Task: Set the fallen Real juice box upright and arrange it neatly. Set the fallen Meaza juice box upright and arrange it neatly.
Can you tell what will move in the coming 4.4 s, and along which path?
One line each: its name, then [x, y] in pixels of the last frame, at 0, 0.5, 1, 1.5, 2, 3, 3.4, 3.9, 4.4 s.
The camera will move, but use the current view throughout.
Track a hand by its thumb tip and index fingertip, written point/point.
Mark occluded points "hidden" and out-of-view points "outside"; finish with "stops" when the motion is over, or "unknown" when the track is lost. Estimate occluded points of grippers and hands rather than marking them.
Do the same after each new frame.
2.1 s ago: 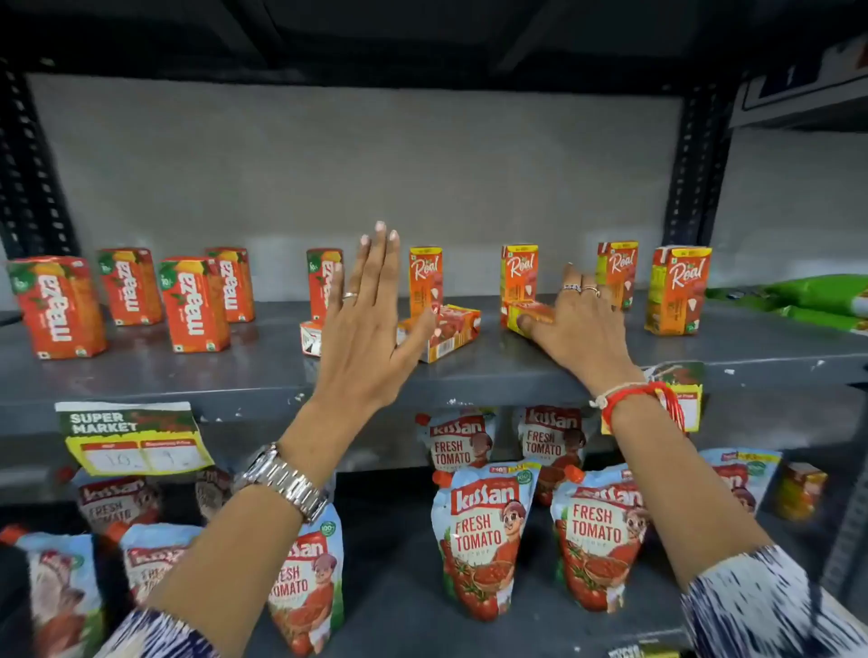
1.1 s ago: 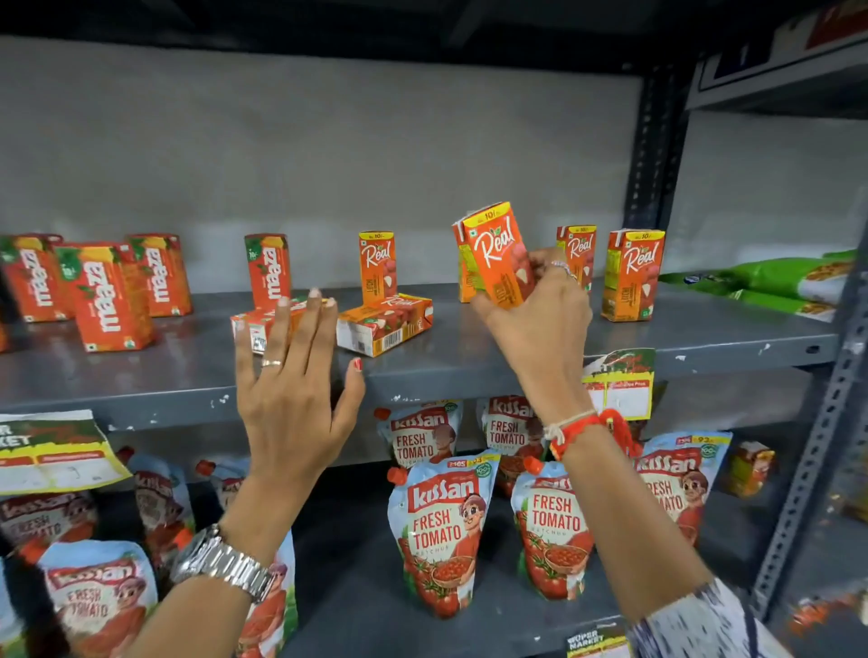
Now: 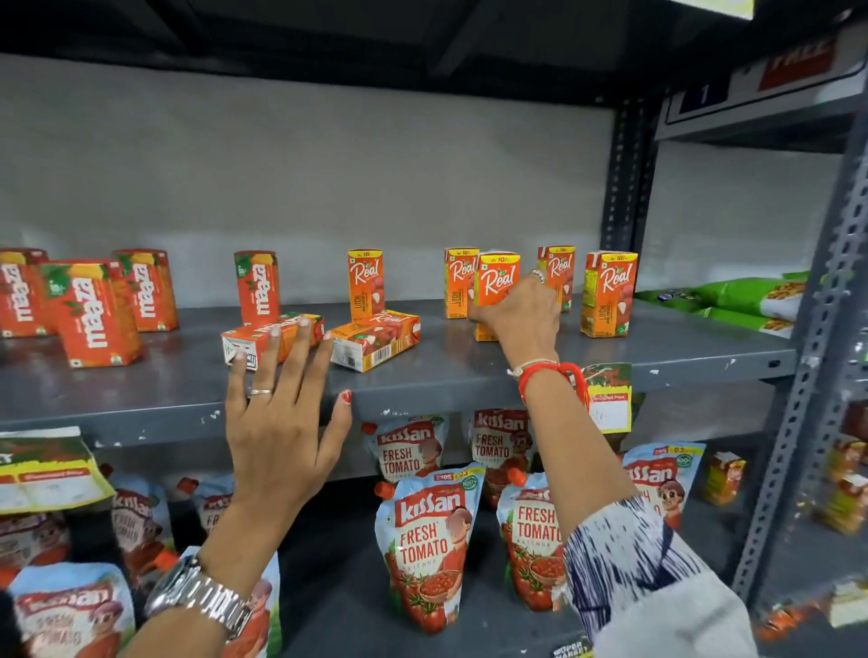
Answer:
orange Real juice box: [374, 339] [374, 339] [345, 346] [371, 335] [367, 281] [388, 296] [386, 297] [392, 301] [392, 301]
red Maaza juice box: [269, 339] [269, 339] [269, 339] [269, 339] [269, 339] [269, 339] [269, 339] [269, 339] [245, 334]
left hand: [343, 382]/[317, 333] [342, 384]/[316, 331] [216, 382]/[168, 329] [213, 387]/[172, 329] [213, 389]/[178, 332] [214, 389]/[178, 334] [212, 388]/[176, 336] [118, 390]/[67, 330] outside
right hand: [463, 306]/[518, 286] [459, 309]/[516, 289] [301, 325]/[381, 321] [352, 346]/[394, 336] [340, 312]/[403, 288] [350, 310]/[406, 283] [350, 315]/[410, 275] [267, 293]/[331, 291] [218, 335]/[273, 342]

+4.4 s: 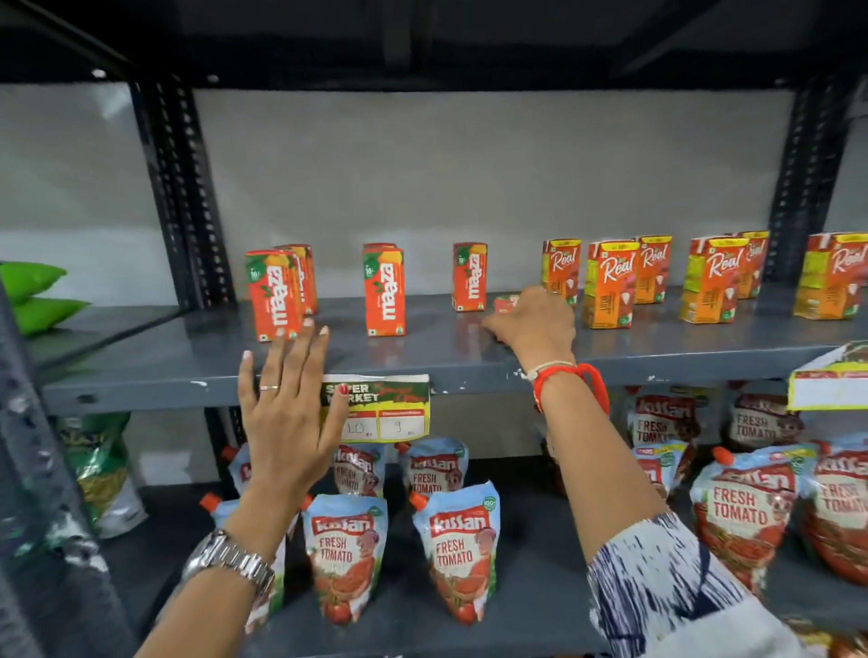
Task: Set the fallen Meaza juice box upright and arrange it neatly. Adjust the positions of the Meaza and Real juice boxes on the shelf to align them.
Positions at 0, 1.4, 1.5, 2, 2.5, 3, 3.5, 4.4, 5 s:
red Maaza juice box: [506, 309] [487, 282] [486, 287] [486, 284] [476, 278] [486, 287] stops
red Maaza juice box: [274, 294] [274, 294] [274, 294] [274, 294] [274, 294] [280, 297] [285, 295] [246, 299] [246, 299]
left hand: [340, 375]/[316, 329] [343, 374]/[318, 329] [342, 374]/[317, 328] [342, 374]/[317, 327] [278, 326]/[217, 282] [278, 336]/[275, 306] [273, 330]/[273, 299] [461, 288]/[449, 266] [488, 315]/[470, 294]
right hand: [481, 311]/[517, 318] [457, 297]/[507, 266] [454, 301]/[504, 268] [446, 298]/[503, 269] [442, 276]/[475, 236] [379, 316]/[398, 289] [379, 318]/[392, 297] [615, 284]/[639, 253] [602, 306]/[592, 284]

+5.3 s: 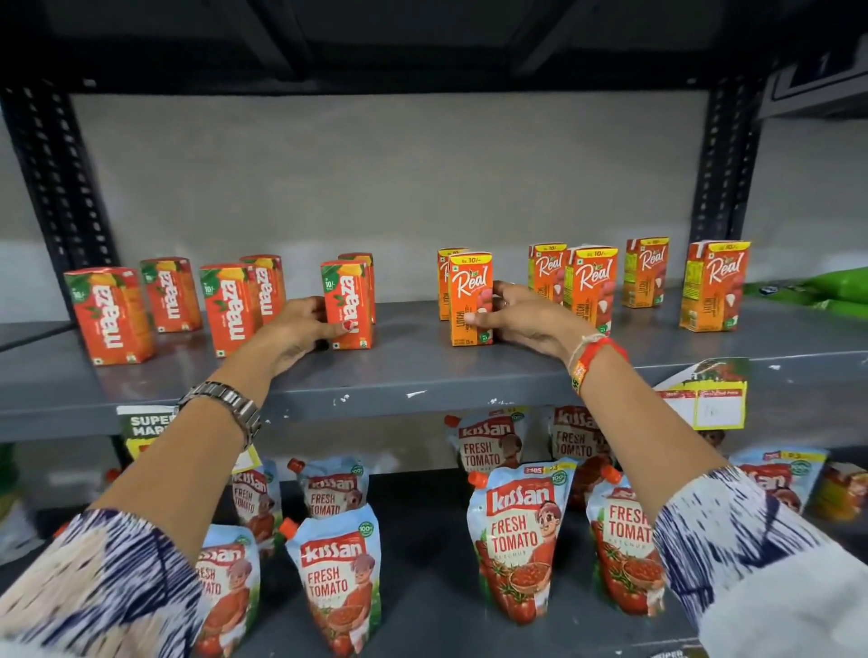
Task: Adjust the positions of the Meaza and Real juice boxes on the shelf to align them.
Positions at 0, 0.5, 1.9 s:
red Maaza juice box: [347, 304] [350, 303] [366, 304]
left hand: [351, 330]/[344, 308] [350, 332]/[343, 308] [593, 316]/[572, 297]
right hand: [467, 322]/[467, 298] [465, 320]/[467, 298] [701, 308]/[693, 281]

